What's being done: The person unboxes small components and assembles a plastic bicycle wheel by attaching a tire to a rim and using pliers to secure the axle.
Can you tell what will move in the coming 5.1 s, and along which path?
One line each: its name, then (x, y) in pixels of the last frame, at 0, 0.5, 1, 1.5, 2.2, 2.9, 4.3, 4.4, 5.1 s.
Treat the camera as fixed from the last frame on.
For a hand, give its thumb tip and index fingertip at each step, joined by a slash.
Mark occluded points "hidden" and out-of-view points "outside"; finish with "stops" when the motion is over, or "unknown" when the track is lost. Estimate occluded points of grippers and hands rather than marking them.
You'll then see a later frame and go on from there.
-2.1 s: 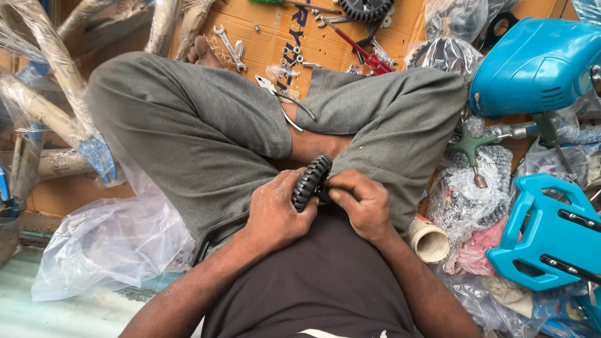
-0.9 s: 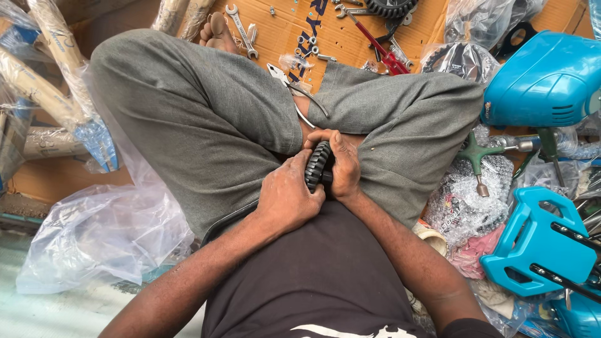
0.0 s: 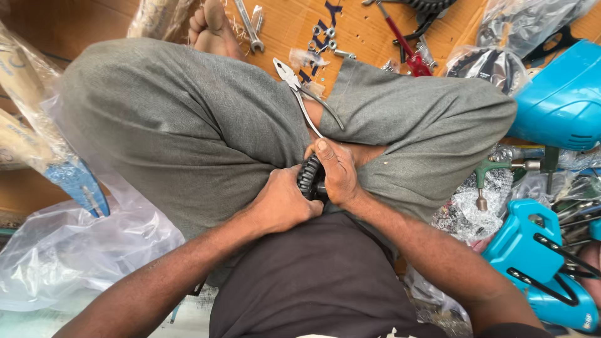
black training wheel with attached bracket: (311, 177) (304, 173) (260, 123) (256, 123) (260, 134) (257, 133) (258, 132) (257, 130) outside
steel pliers: (301, 90) (301, 90) (308, 93) (347, 84) (294, 118) (297, 110) (290, 124) (303, 119) (311, 163)
left hand: (319, 204)/(310, 188) (317, 199)/(311, 184) (178, 85)/(248, 79) (176, 91)/(254, 91) (196, 101)/(259, 108) (193, 101)/(257, 104) (208, 105)/(256, 119) (211, 105)/(256, 117) (358, 196)/(370, 160)
right hand: (322, 144)/(309, 160) (319, 138)/(308, 151) (308, 127)/(303, 102) (332, 149)/(341, 85) (327, 142)/(298, 100) (333, 144)/(305, 103) (325, 150)/(313, 118) (308, 143)/(314, 109) (340, 155)/(335, 142)

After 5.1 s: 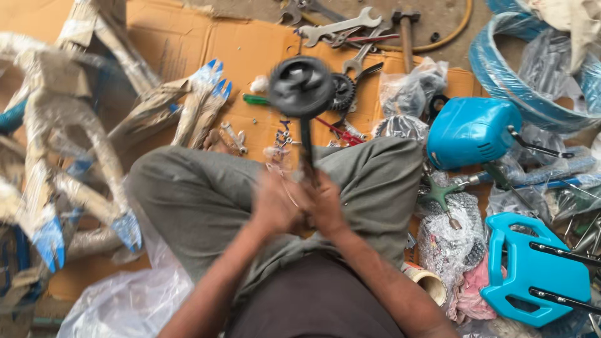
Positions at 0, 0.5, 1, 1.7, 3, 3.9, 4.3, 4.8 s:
black training wheel with attached bracket: (301, 92) (476, 109) outside outside hidden hidden hidden hidden
black metal bracket with axle: (362, 79) (362, 79) (362, 79) (362, 79) (362, 79) (368, 113) (384, 123) (323, 202)
left hand: (297, 180)/(291, 152) (263, 160)/(260, 152) (263, 180)/(260, 171) (265, 182)/(257, 172) (263, 164)/(256, 166) (280, 152)/(272, 155) (284, 159)/(275, 142) (313, 228)/(306, 208)
right hand: (303, 181)/(299, 177) (449, 184)/(445, 177) (569, 276)/(569, 269) outside (464, 64)/(468, 59) (353, 137)/(361, 148) (378, 141)/(379, 148) (346, 154)/(350, 151)

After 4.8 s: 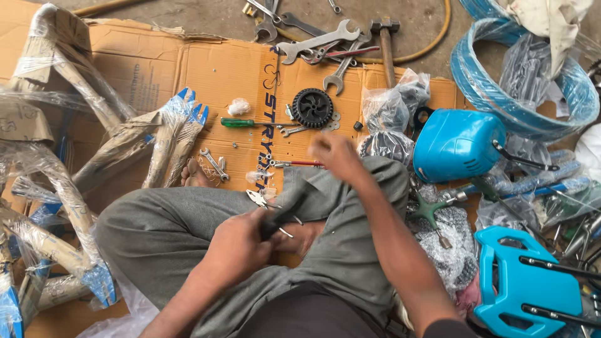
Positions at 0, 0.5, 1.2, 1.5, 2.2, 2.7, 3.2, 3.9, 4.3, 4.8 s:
black plastic treaded wheel: (312, 108) (312, 102) (275, 160) (268, 162) (316, 126) (313, 126) (313, 126) (313, 126) (313, 126) (318, 131)
black metal bracket with axle: (283, 210) (246, 221) (258, 213) (256, 215) (224, 189) (234, 158) (243, 157) (250, 160) (222, 178) (250, 239)
left hand: (277, 236)/(270, 216) (256, 207)/(258, 204) (266, 210)/(260, 207) (265, 210)/(257, 208) (222, 166)/(229, 169) (235, 136)/(239, 143) (252, 146)/(247, 151) (263, 152)/(260, 154) (233, 159)/(234, 148) (261, 221)/(263, 216)
right hand: (313, 155)/(317, 150) (312, 124)/(317, 112) (299, 161)/(293, 153) (284, 172)/(282, 159) (312, 138)/(319, 130) (261, 158)/(261, 153) (280, 117)/(283, 113) (267, 113)/(270, 110) (327, 119)/(333, 108) (337, 119)/(339, 113)

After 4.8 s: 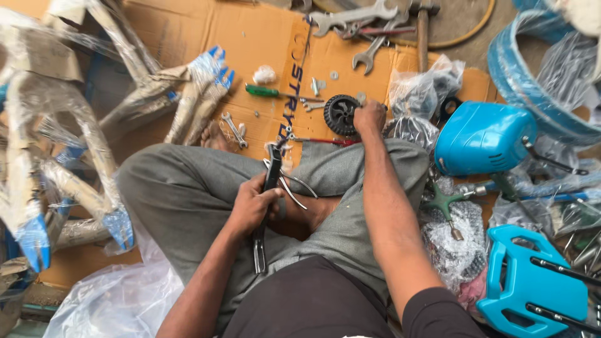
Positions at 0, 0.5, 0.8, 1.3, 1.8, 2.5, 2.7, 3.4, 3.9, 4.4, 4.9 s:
black plastic treaded wheel: (343, 115) (295, 128) (283, 138) (265, 150) (249, 142) (249, 141) (253, 142) (265, 147) (268, 147) (252, 145) (263, 151)
black metal bracket with axle: (267, 207) (259, 202) (256, 202) (256, 204) (254, 207) (254, 207) (257, 208) stops
left hand: (279, 192)/(281, 187) (276, 191)/(279, 182) (272, 190)/(275, 180) (270, 192)/(274, 183) (264, 185)/(268, 179) (262, 181)/(264, 177) (265, 184)/(267, 178) (273, 188)/(275, 182) (274, 189)/(277, 183) (267, 182)/(266, 174) (271, 187)/(273, 181)
right hand: (361, 108)/(363, 103) (305, 122)/(294, 122) (292, 131)/(284, 131) (285, 133)/(283, 130) (316, 128)/(315, 132) (281, 140)/(283, 137) (272, 140)/(275, 135) (273, 139)/(276, 136) (282, 137)/(284, 132) (290, 140)/(289, 139) (292, 124)/(293, 117)

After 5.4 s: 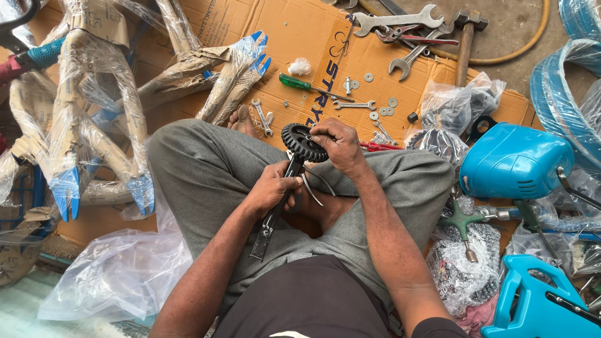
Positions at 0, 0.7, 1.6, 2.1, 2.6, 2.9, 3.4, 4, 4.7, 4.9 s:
steel pliers: (312, 183) (312, 183) (312, 183) (312, 183) (312, 183) (312, 183) (304, 171) (351, 192) (309, 208) (329, 213)
black plastic treaded wheel: (304, 143) (311, 145) (305, 197) (305, 201) (303, 205) (297, 205) (277, 196) (291, 202) stops
black metal bracket with axle: (279, 200) (280, 202) (279, 237) hidden hidden hidden hidden (214, 276) (207, 280) (219, 248)
small metal cotter pin: (311, 137) (315, 144) (305, 195) (305, 199) (303, 203) (298, 203) (278, 194) (296, 198) stops
left hand: (300, 178)/(300, 176) (304, 184)/(305, 178) (292, 207)/(296, 213) (297, 206)/(299, 213) (293, 206)/(297, 200) (291, 203)/(292, 198) (266, 201)/(269, 196) (285, 216)/(274, 193) (267, 194)/(274, 200) (286, 208)/(273, 197)
right hand: (313, 139)/(312, 134) (316, 149)/(314, 129) (326, 181)/(324, 172) (320, 187)/(321, 178) (317, 185)/(321, 178) (324, 179)/(322, 174) (296, 173)/(303, 162) (341, 211)/(349, 165) (341, 209)/(319, 198) (343, 218)/(332, 197)

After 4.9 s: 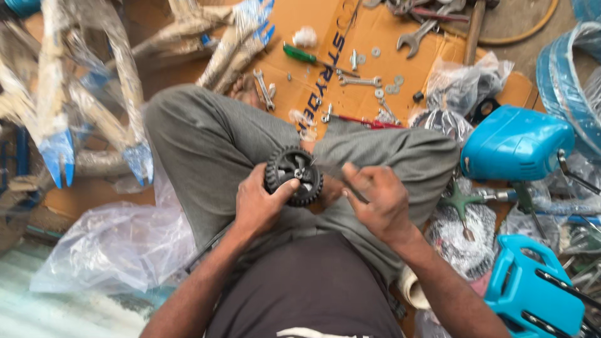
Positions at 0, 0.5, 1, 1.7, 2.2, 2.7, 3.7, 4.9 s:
steel pliers: (347, 185) (386, 182) (382, 186) (391, 150) (388, 144) (386, 142) (389, 129) (394, 141)
black plastic treaded wheel: (294, 176) (369, 131) (358, 119) (362, 113) (365, 113) (364, 113) (364, 115) (357, 122)
black metal bracket with axle: (224, 219) (268, 114) (297, 104) (294, 98) (296, 100) (294, 100) (295, 104) (291, 97)
small metal cotter pin: (300, 173) (333, 145) (362, 122) hidden hidden hidden hidden (359, 124)
left hand: (293, 181)/(277, 170) (359, 150)/(355, 107) (354, 121)/(351, 96) (357, 121)/(355, 98) (358, 124)/(357, 101) (358, 125)/(357, 104) (359, 128)/(358, 104) (352, 124)/(359, 102)
right hand: (350, 192)/(343, 171) (376, 193)/(367, 173) (373, 205)/(365, 193) (385, 177)/(380, 181) (384, 169)/(383, 176) (384, 168)/(384, 173) (382, 164)/(390, 139) (416, 160)/(389, 162)

